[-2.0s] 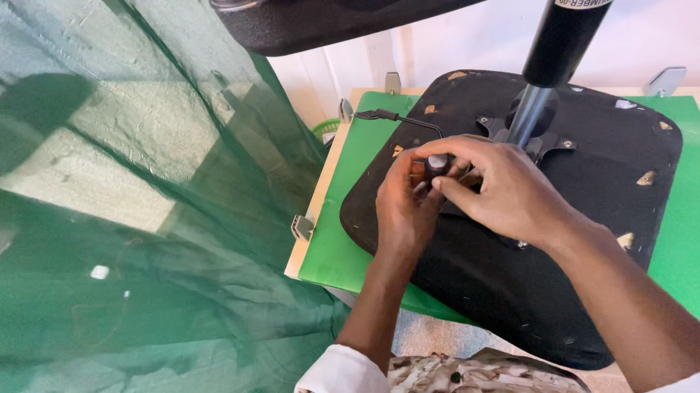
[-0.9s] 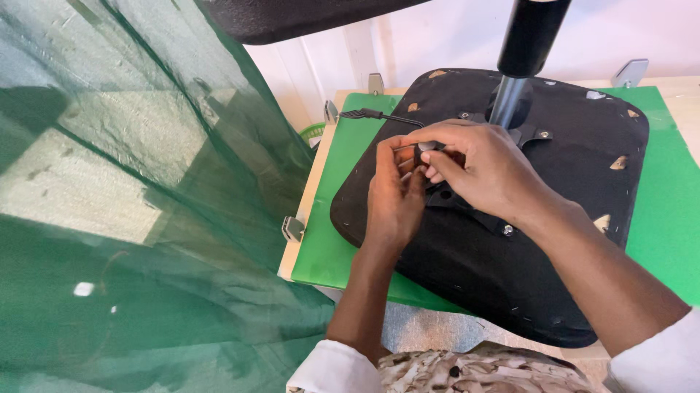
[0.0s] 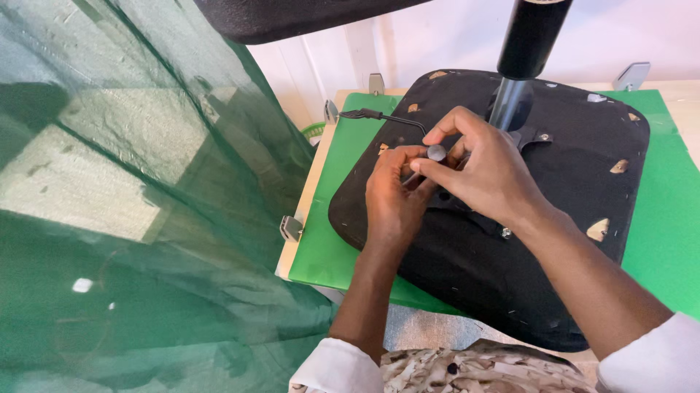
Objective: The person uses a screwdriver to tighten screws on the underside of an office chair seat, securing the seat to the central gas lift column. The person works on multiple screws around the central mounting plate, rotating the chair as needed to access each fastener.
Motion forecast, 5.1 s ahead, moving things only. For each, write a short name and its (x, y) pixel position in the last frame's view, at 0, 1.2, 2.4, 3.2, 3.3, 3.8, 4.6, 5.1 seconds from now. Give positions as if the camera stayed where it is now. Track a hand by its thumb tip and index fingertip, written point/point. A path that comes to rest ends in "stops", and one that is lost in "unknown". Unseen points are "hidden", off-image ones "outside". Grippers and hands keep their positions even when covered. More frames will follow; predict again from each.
right hand: (420, 166)/(435, 146) (410, 169)/(431, 148) (424, 166)/(422, 136) (432, 159)/(417, 138) (428, 161)/(422, 140) (423, 163)/(419, 144) (426, 170)/(417, 147) (423, 178)/(428, 155)

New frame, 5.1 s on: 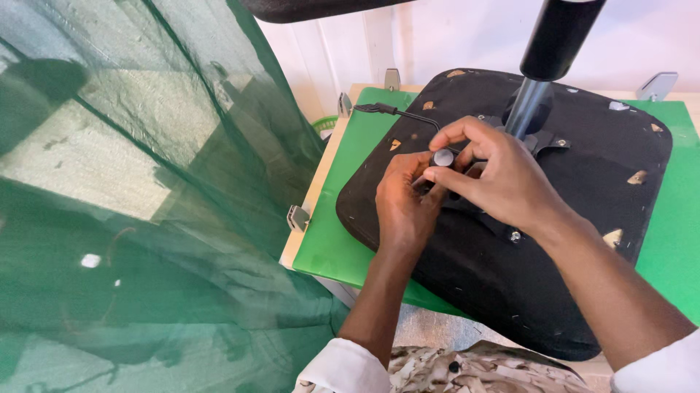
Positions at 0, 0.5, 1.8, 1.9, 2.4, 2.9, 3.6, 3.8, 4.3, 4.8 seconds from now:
screwdriver with dark red handle and silver cap: (439, 166) (445, 162) (445, 153) (445, 153) (449, 155) (445, 163) (448, 164) (441, 165) (430, 168) (440, 161)
right hand: (433, 175)/(439, 152) (433, 167)/(454, 154) (441, 166)/(428, 139) (446, 159)/(431, 136) (447, 166)/(434, 135) (437, 171)/(433, 130) (444, 176)/(428, 150) (443, 169)/(431, 145) (436, 176)/(420, 152) (444, 165)/(429, 140)

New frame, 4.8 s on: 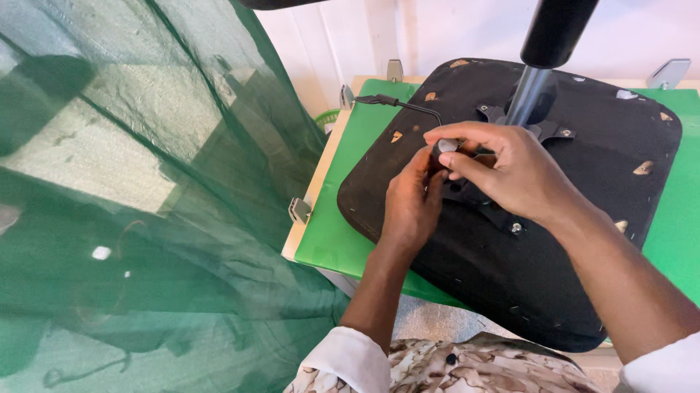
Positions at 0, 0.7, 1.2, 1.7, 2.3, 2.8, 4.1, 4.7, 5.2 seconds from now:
screwdriver with dark red handle and silver cap: (441, 156) (440, 157) (443, 159) (452, 161) (460, 162) (434, 175) (421, 164) (423, 169) (418, 156)
left hand: (446, 172)/(444, 146) (443, 175)/(433, 147) (442, 177)/(431, 145) (449, 180)/(434, 152) (457, 178)/(443, 154) (441, 182)/(429, 160) (430, 173)/(424, 154) (438, 178)/(439, 160) (431, 166)/(428, 163)
right hand: (445, 161)/(430, 135) (440, 165)/(431, 139) (445, 178)/(429, 146) (443, 178)/(433, 143) (440, 172)/(446, 162) (415, 183)/(447, 167) (417, 148)/(422, 132) (413, 154)/(430, 144) (409, 151)/(407, 121)

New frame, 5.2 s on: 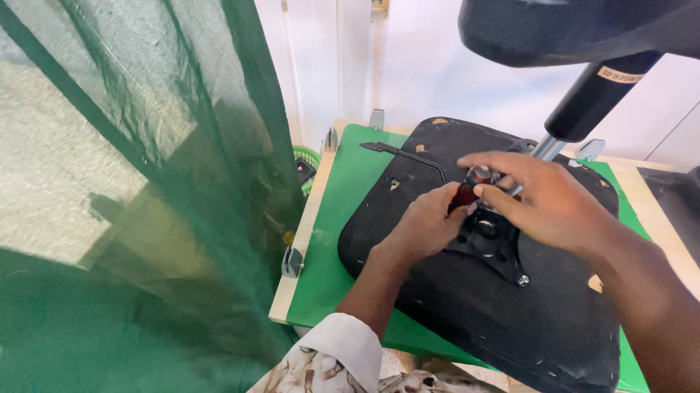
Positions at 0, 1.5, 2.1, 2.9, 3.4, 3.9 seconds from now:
left hand: (471, 206)/(464, 202) (479, 206)/(469, 196) (479, 208)/(472, 193) (478, 199)/(472, 191) (480, 206)/(473, 186) (480, 213)/(462, 192)
right hand: (473, 192)/(462, 162) (475, 180)/(491, 185) (470, 187)/(495, 187) (474, 185)/(484, 166) (482, 174)/(496, 156) (480, 166)/(492, 191)

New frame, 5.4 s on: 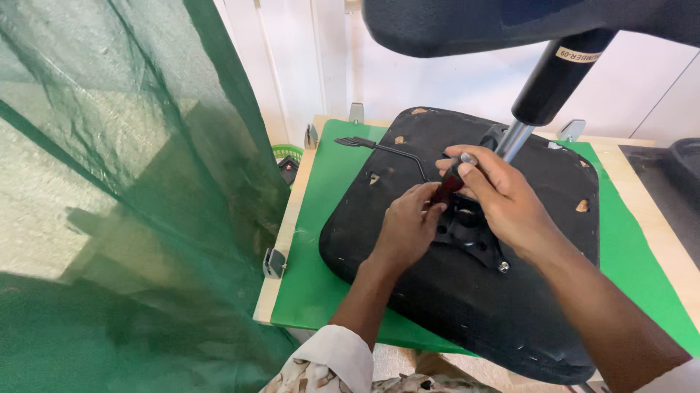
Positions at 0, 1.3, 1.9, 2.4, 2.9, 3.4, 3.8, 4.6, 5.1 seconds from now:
left hand: (441, 205)/(443, 187) (436, 198)/(440, 183) (437, 200)/(438, 183) (439, 200)/(438, 182) (441, 199)/(438, 180) (441, 201)/(438, 184) (458, 206)/(440, 188) (448, 190)/(431, 169) (455, 200)/(449, 179)
right hand: (464, 164)/(446, 154) (439, 163)/(438, 156) (437, 161)/(438, 155) (446, 163)/(444, 154) (449, 162)/(445, 153) (445, 165)/(441, 157) (440, 170)/(457, 164) (459, 159)/(451, 139) (461, 164)/(470, 143)

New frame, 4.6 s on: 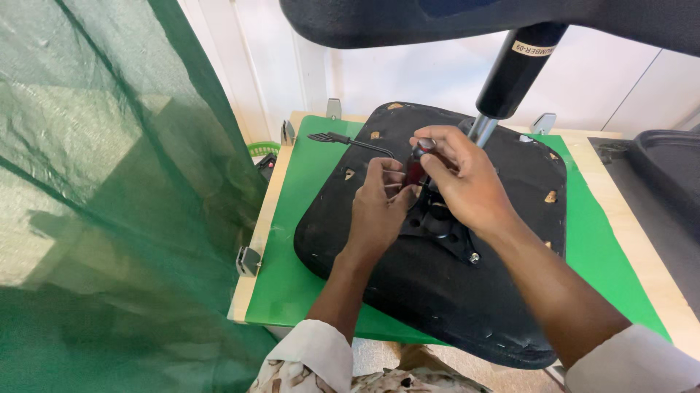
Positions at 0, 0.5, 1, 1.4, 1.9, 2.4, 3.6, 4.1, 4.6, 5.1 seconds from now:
screwdriver with dark red handle and silver cap: (416, 170) (429, 180) (417, 193) (407, 189) (414, 190) (421, 190) (417, 188) (409, 188) (417, 189) (417, 193)
left hand: (415, 186)/(399, 165) (422, 195)/(416, 175) (425, 198)/(416, 177) (422, 197)/(406, 177) (427, 206)/(413, 181) (419, 199)/(416, 180) (409, 199)/(404, 177) (412, 197)/(399, 176) (420, 199)/(408, 175) (427, 206)/(415, 189)
right hand: (421, 154)/(415, 135) (423, 159)/(434, 138) (406, 170)/(408, 150) (404, 172)/(422, 162) (417, 170)/(434, 170) (431, 168)/(414, 149) (419, 178)/(411, 148) (411, 179)/(401, 151) (413, 180)/(412, 150) (415, 183)/(437, 188)

